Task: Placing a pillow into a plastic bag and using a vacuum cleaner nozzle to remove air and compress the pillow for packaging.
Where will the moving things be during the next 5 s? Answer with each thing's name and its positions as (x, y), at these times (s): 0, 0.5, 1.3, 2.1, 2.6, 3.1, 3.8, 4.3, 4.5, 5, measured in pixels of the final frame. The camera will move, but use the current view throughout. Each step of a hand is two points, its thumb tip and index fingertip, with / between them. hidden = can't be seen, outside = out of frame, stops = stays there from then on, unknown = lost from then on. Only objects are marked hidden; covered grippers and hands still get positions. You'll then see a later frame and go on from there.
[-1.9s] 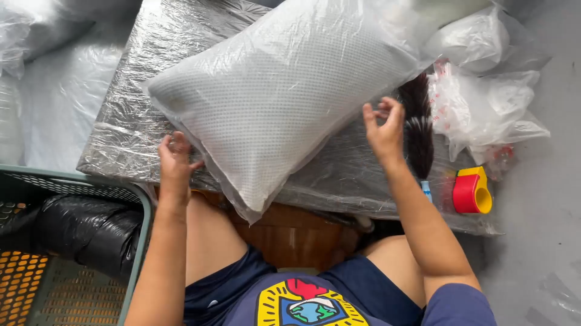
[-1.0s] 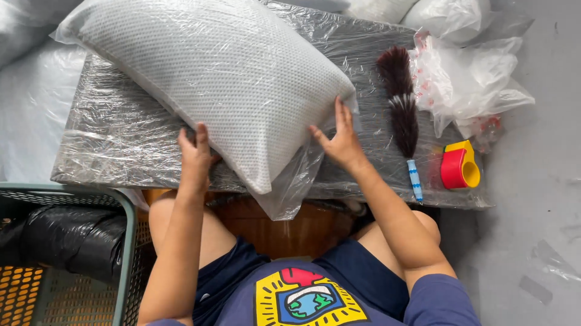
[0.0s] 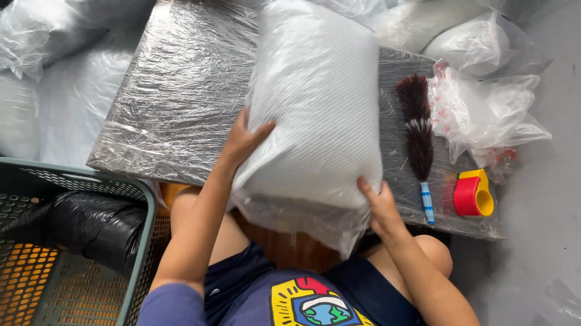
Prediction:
white pillow in clear plastic bag: (313, 113) (320, 85) (314, 89) (312, 95) (314, 83) (311, 85) (312, 79) stops
left hand: (276, 125)/(252, 104) (274, 144)/(248, 139) (268, 153)/(239, 125) (324, 205)/(330, 196) (298, 136)/(265, 97) (291, 147)/(264, 106) (286, 149)/(255, 110) (281, 153)/(252, 113) (268, 151)/(234, 118) (205, 178)/(175, 160)
right hand: (358, 176)/(365, 175) (372, 153)/(365, 156) (366, 171)/(363, 171) (379, 171)/(379, 174) (347, 136)/(374, 119) (338, 142)/(364, 132) (318, 149)/(352, 122) (325, 158)/(354, 125) (339, 147)/(361, 119) (317, 131)/(336, 102)

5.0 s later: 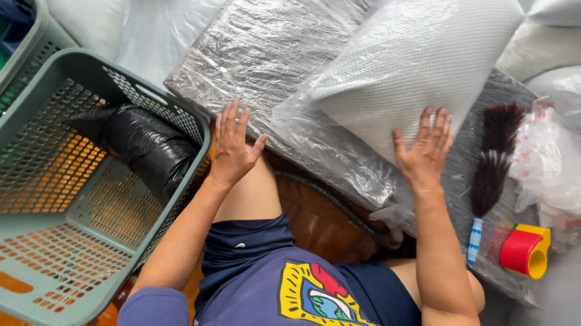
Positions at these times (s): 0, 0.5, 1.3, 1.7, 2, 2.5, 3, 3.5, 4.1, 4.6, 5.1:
white pillow in clear plastic bag: (418, 72) (412, 67) (410, 60) (408, 60) (400, 56) (374, 71) (396, 96) (396, 96) (396, 115) (397, 114) (387, 109)
gray vacuum nozzle with hose: (394, 237) (394, 237) (394, 237) (394, 237) (394, 237) (394, 237) (394, 237) (394, 237) (394, 237) (394, 232) (365, 249)
left hand: (268, 137)/(248, 110) (257, 167)/(245, 147) (252, 164)/(244, 149) (253, 166)/(247, 152) (250, 168)/(245, 151) (211, 183)/(207, 169) (207, 189)/(204, 176) (335, 180)/(335, 175) (365, 170)/(359, 171) (375, 182)/(370, 177) (380, 177)/(377, 176)
right hand: (393, 130)/(427, 106) (380, 112)/(415, 89) (374, 109)/(411, 88) (375, 110)/(410, 87) (375, 107)/(408, 89) (378, 93)/(405, 68) (446, 129)/(459, 115) (504, 257)/(500, 251) (488, 308)/(472, 297) (387, 232)/(402, 235) (361, 265)/(367, 246)

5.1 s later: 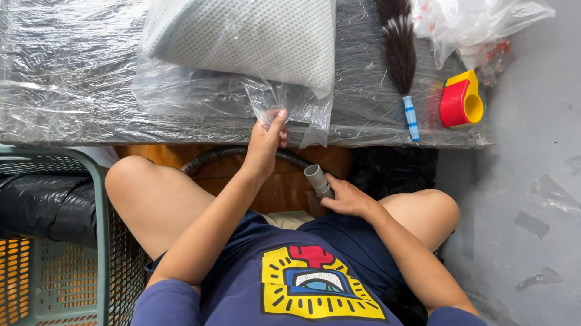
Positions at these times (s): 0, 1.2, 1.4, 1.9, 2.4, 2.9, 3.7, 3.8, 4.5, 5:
white pillow in clear plastic bag: (241, 36) (241, 34) (239, 34) (238, 33) (237, 33) (236, 24) stops
gray vacuum nozzle with hose: (320, 184) (313, 146) (314, 141) (317, 132) (315, 128) (317, 121) stops
left hand: (285, 112)/(285, 111) (300, 113)/(297, 123) (301, 114)/(297, 124) (300, 117)/(298, 124) (306, 125)/(296, 120) (300, 120)/(304, 126) (299, 111)/(300, 109) (300, 109)/(300, 110) (308, 108)/(307, 108) (304, 137)/(297, 138)
right hand: (319, 201)/(320, 180) (314, 150)/(327, 134) (319, 146)/(345, 117) (323, 136)/(323, 111) (318, 133)/(318, 112) (325, 130)/(327, 106) (326, 131)/(326, 108) (326, 131)/(327, 107) (324, 129)/(324, 103) (331, 127)/(329, 103)

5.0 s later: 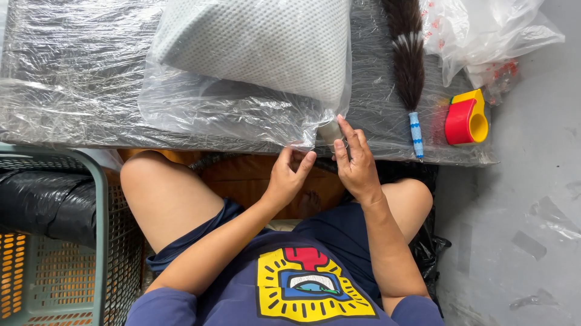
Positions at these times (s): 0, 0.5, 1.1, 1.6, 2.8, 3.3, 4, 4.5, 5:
left hand: (313, 150)/(305, 149) (302, 116)/(306, 111) (321, 127)/(317, 121) (312, 117)/(316, 121) (318, 128)/(317, 130) (320, 123)/(320, 130) (320, 122)/(321, 130) (326, 125)/(324, 132) (335, 158)/(326, 147)
right hand: (340, 142)/(340, 118) (342, 141)/(341, 120) (343, 140)/(340, 119) (342, 144)/(340, 120) (339, 140)/(341, 119) (340, 139)/(341, 119) (339, 135)/(341, 118) (338, 131)/(342, 115) (337, 126)/(344, 115)

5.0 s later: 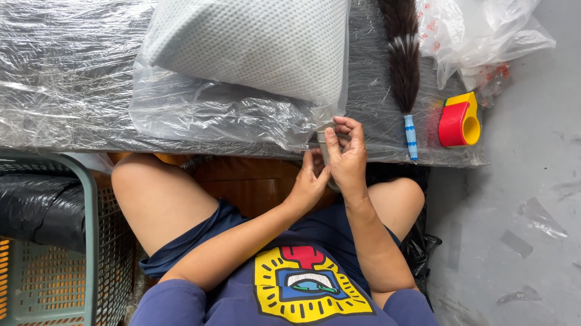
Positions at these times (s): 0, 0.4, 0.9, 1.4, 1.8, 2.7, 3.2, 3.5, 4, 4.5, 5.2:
white pillow in clear plastic bag: (250, 41) (252, 36) (251, 34) (251, 35) (252, 36) (256, 33) (260, 27) (256, 21) (266, 19) (267, 21) (268, 15)
gray vacuum nozzle with hose: (325, 145) (325, 148) (319, 148) (313, 142) (315, 140) (311, 143) (311, 148) (311, 148) (314, 163) (316, 165) (310, 164)
left hand: (330, 161)/(322, 149) (328, 159)/(333, 147) (317, 151)/(326, 165) (300, 127)/(321, 166) (305, 122)/(325, 155) (310, 133)/(319, 156) (308, 139)/(302, 160) (230, 101)/(229, 99) (237, 119)/(233, 108) (239, 98)/(236, 101) (190, 117)/(208, 114)
right hand: (332, 129)/(340, 118) (340, 107)/(327, 113) (324, 120)/(314, 123) (316, 127)/(309, 132) (334, 109)/(313, 127) (298, 112)/(295, 116) (299, 110)/(292, 113) (295, 113)/(292, 114) (296, 130)/(295, 131) (299, 131)/(297, 137) (300, 112)/(302, 136)

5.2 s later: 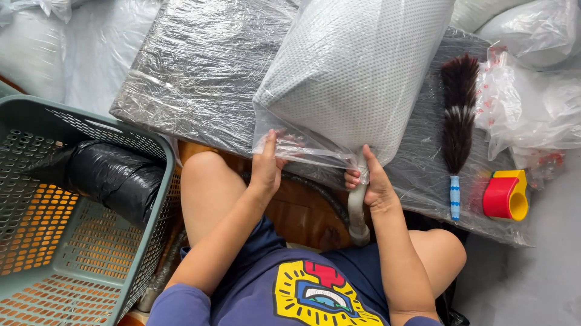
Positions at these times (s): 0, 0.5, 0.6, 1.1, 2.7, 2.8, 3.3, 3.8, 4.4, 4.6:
white pillow in clear plastic bag: (356, 68) (346, 83) (346, 82) (330, 110) (354, 83) (359, 82) (364, 100) (368, 95) (364, 92) (361, 93)
gray vacuum nozzle with hose: (358, 195) (356, 197) (356, 197) (360, 198) (368, 208) (369, 210) stops
left hand: (273, 130)/(284, 131) (272, 149)/(276, 147) (270, 155)/(271, 149) outside (91, 298)/(81, 307) (125, 256)/(116, 263) unknown
right hand: (359, 148)/(356, 169) (351, 161)/(358, 171) (352, 161)/(360, 171) (361, 160)/(368, 166) (360, 169)/(367, 175) (360, 176)/(370, 181) (361, 186)/(368, 190) (357, 184)/(366, 190) stops

